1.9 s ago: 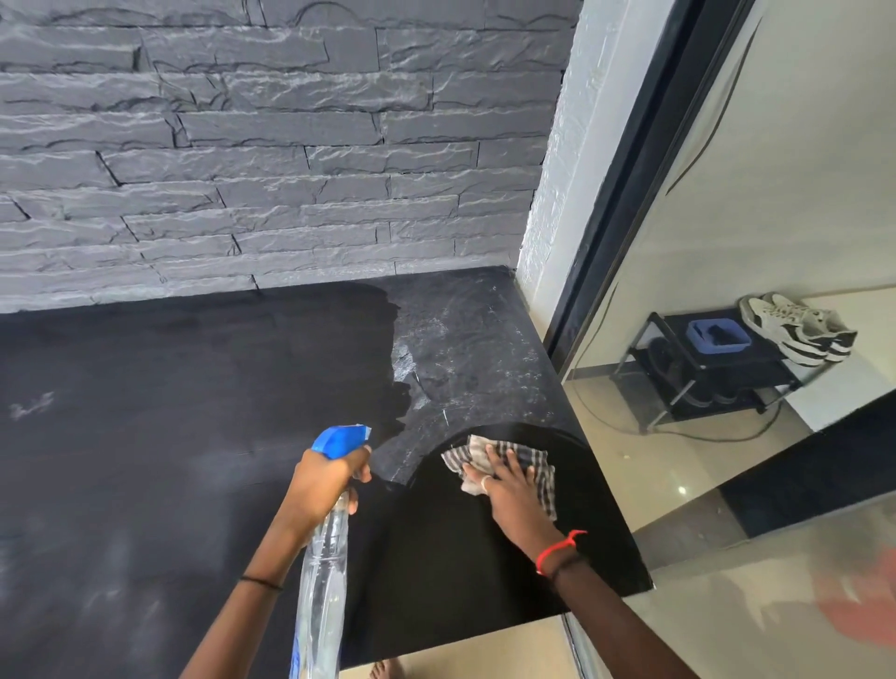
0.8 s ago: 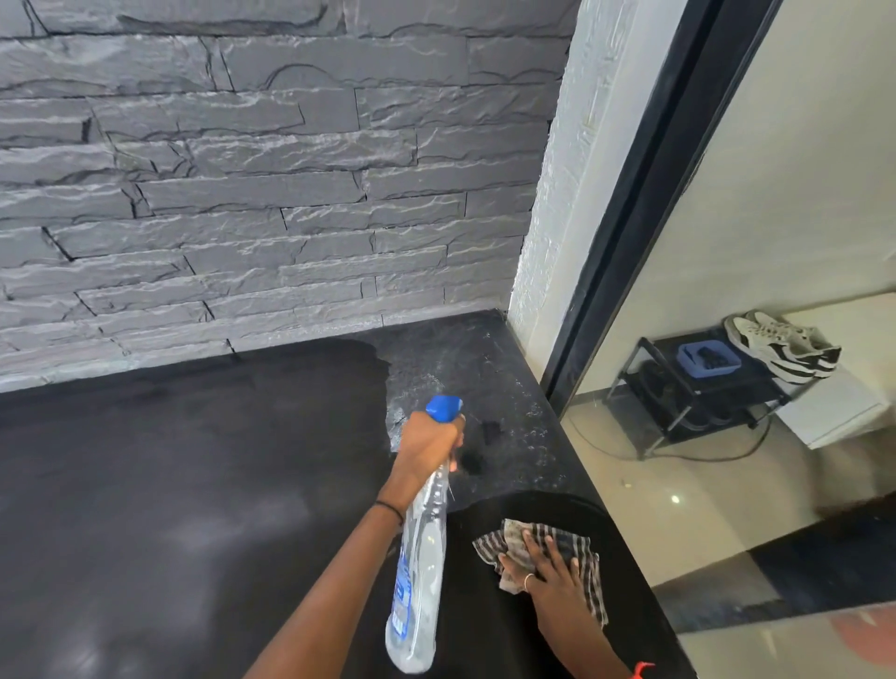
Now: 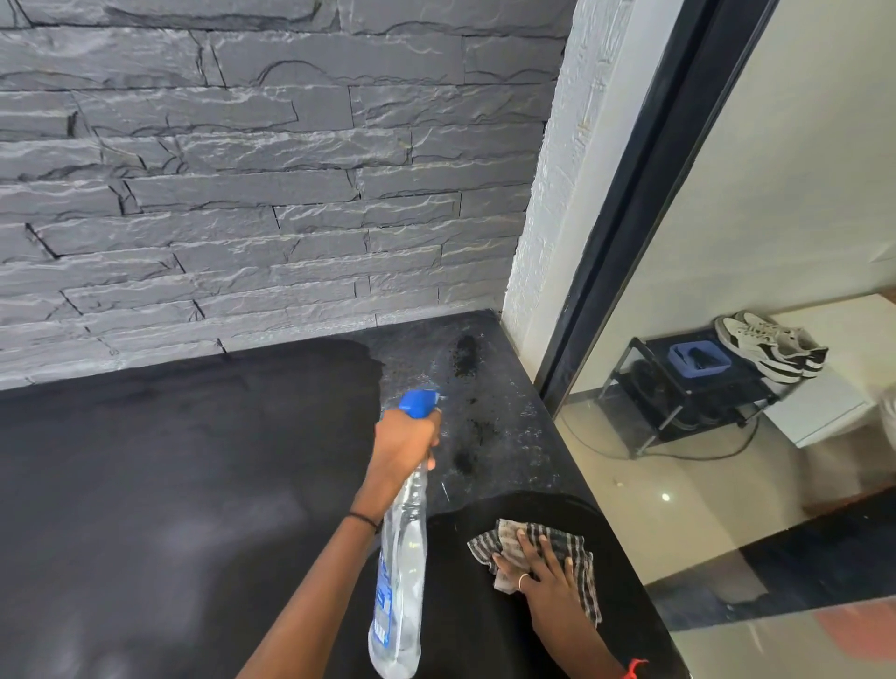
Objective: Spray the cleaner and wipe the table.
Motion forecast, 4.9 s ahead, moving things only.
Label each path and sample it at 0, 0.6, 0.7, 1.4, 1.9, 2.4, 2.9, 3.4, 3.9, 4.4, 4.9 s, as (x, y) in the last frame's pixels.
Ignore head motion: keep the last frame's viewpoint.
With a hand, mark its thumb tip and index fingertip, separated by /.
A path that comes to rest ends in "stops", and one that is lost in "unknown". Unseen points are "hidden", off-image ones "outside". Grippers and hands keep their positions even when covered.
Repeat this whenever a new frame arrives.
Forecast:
clear spray bottle with blue nozzle: (405, 535) (331, 592) (326, 592) (280, 569) (270, 551) (287, 524) (326, 507) (341, 480) (331, 474) (316, 480) (312, 451)
checkered cloth: (536, 560) (497, 579) (509, 575) (395, 554) (491, 444) (491, 529) (488, 420) (528, 423) (438, 441) (434, 383) (473, 439)
left hand: (435, 416)/(433, 436) (344, 455)/(348, 477) (339, 459)/(342, 481) (299, 445)/(301, 463) (290, 430)/(291, 448) (312, 410)/(312, 423) (344, 398)/(345, 413) (345, 381)/(348, 388) (324, 377)/(326, 384) (304, 382)/(310, 392) (310, 358)/(315, 369)
right hand: (535, 659)/(497, 545) (486, 670)/(450, 578) (501, 628)/(463, 564) (392, 633)/(359, 600) (496, 469)/(458, 438) (491, 577)/(452, 544) (492, 444)/(456, 421) (546, 460)/(497, 429) (458, 483)/(415, 472) (439, 399)/(403, 386) (489, 499)/(434, 440)

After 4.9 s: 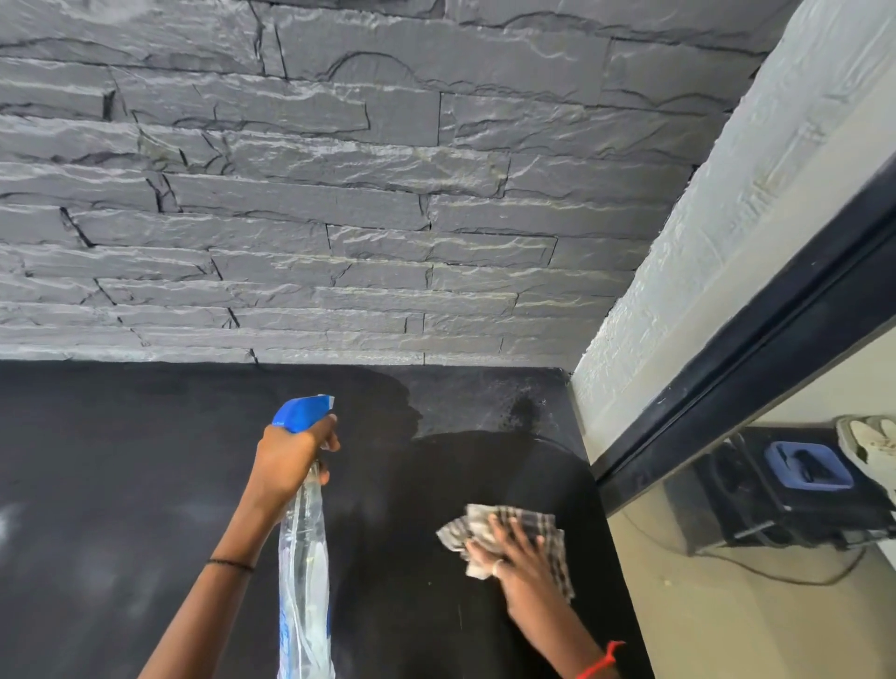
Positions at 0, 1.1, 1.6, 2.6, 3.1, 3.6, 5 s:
clear spray bottle with blue nozzle: (304, 549) (303, 488) (311, 477) (297, 471) (284, 470) (272, 485) (46, 551)
checkered cloth: (508, 543) (507, 415) (526, 468) (551, 394) (544, 405) (506, 391) (349, 390)
left hand: (330, 420)/(331, 437) (337, 388)/(336, 405) (340, 380)/(340, 394) (325, 376)/(323, 388) (311, 374)/(308, 384) (297, 384)/(293, 398) (91, 424)/(89, 445)
right hand: (513, 627)/(459, 535) (512, 435)/(476, 403) (535, 512)/(492, 463) (553, 411)/(526, 381) (551, 431)/(518, 402) (500, 411)/(475, 380) (322, 385)/(335, 374)

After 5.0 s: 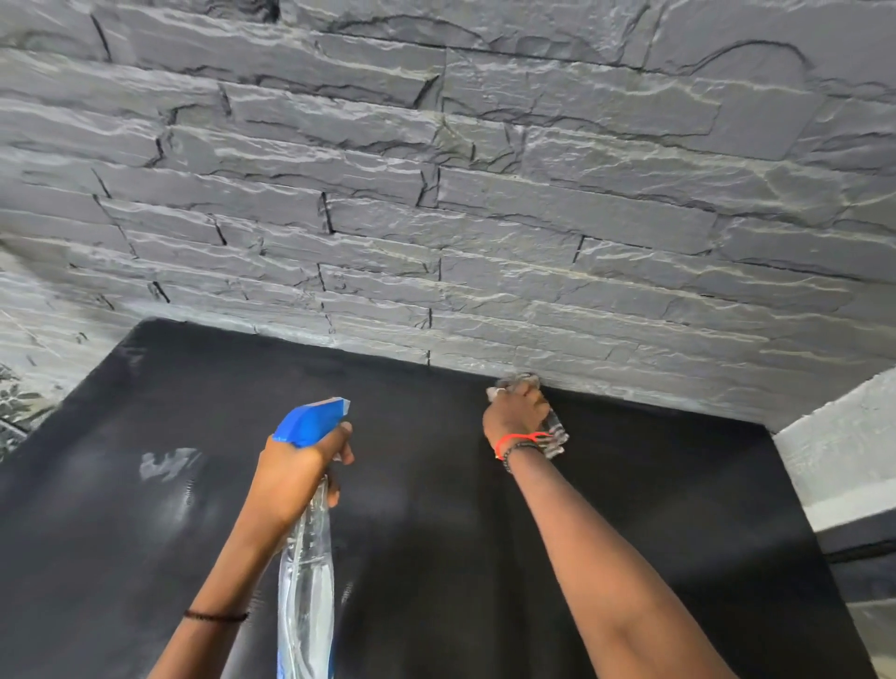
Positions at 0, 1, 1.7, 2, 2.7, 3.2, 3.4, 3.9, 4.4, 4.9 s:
clear spray bottle with blue nozzle: (307, 557) (315, 647) outside outside outside outside outside outside outside outside
checkered cloth: (528, 413) (502, 518) (538, 669) outside outside outside outside outside outside outside
left hand: (344, 425)/(340, 446) (365, 474)/(362, 488) (336, 632)/outside outside outside outside outside outside outside outside
right hand: (503, 403)/(510, 392) (484, 550)/(454, 510) outside/(478, 649) outside outside outside outside outside outside outside

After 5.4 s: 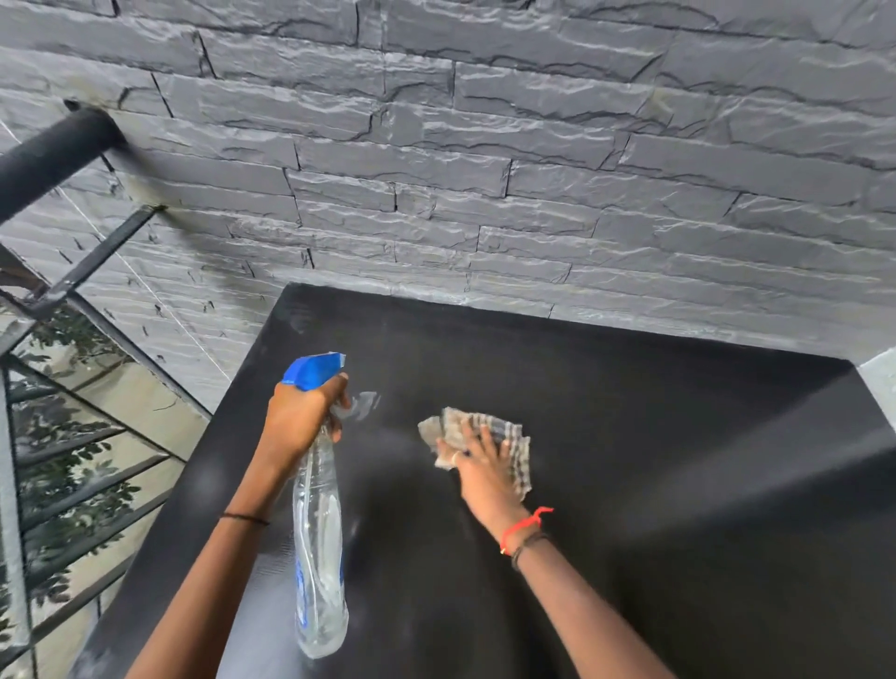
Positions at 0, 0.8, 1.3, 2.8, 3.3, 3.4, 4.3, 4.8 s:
clear spray bottle with blue nozzle: (318, 505) (325, 449) (314, 433) (152, 603) outside outside outside outside
checkered cloth: (477, 447) (460, 368) (533, 343) (417, 452) (325, 653) (383, 655) (290, 662) outside
left hand: (342, 376)/(339, 391) (339, 345)/(339, 353) (324, 334)/(322, 341) (168, 449)/(167, 461) (79, 565)/(78, 585) (57, 591)/(48, 618) outside outside
right hand: (474, 491)/(444, 462) (456, 382)/(428, 364) (522, 360)/(502, 333) (422, 481)/(381, 449) outside outside/(329, 671) outside outside

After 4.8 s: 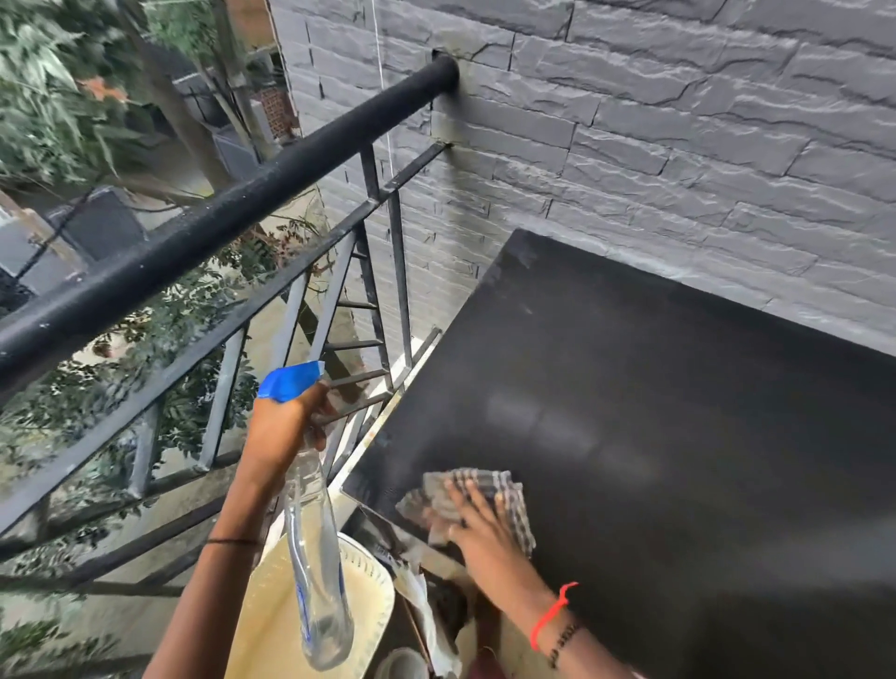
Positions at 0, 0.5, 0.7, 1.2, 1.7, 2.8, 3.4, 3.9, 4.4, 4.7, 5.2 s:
clear spray bottle with blue nozzle: (309, 515) (334, 472) (359, 433) (393, 382) (438, 336) (467, 300) (477, 284) (466, 282) (449, 291) (453, 300) (440, 348)
checkered cloth: (468, 508) (405, 479) (471, 480) (473, 361) (554, 314) (507, 273) (559, 259) (580, 274) (539, 244) (513, 282) (582, 346)
left hand: (321, 384)/(324, 397) (339, 361)/(343, 370) (361, 330)/(366, 337) (399, 291)/(402, 299) (449, 258)/(450, 264) (479, 231)/(477, 238) (489, 216)/(488, 224) (483, 213)/(476, 225) (461, 225)/(458, 231) (463, 231)/(460, 240) (450, 266)/(453, 272)
right hand: (476, 563)/(436, 531) (395, 532)/(365, 512) (467, 539)/(446, 516) (470, 382)/(433, 356) (551, 329)/(525, 301) (502, 280)/(476, 269) (553, 269)/(532, 253) (577, 286)/(557, 264) (536, 257)/(512, 242) (523, 296)/(487, 290) (582, 363)/(549, 331)

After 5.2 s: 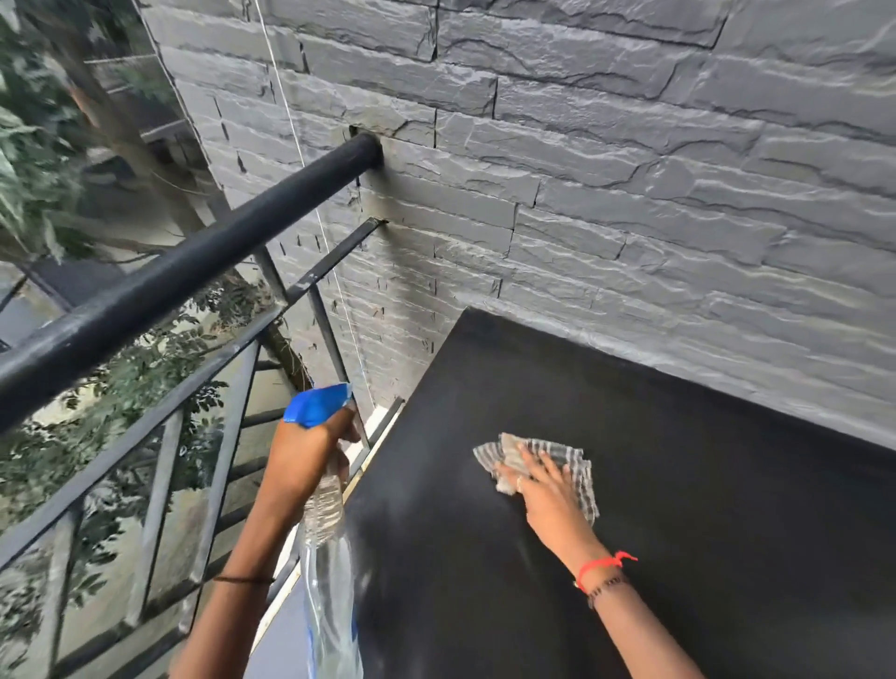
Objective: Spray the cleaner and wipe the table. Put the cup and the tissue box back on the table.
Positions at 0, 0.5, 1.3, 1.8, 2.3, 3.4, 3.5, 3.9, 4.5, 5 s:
clear spray bottle with blue nozzle: (326, 542) outside outside outside outside outside outside outside outside outside
checkered cloth: (539, 472) outside outside outside outside outside outside outside outside outside
left hand: (349, 412)/(349, 425) (300, 565)/(300, 561) outside outside outside outside outside outside outside outside
right hand: (541, 493)/(499, 452) outside outside outside outside outside outside outside outside outside

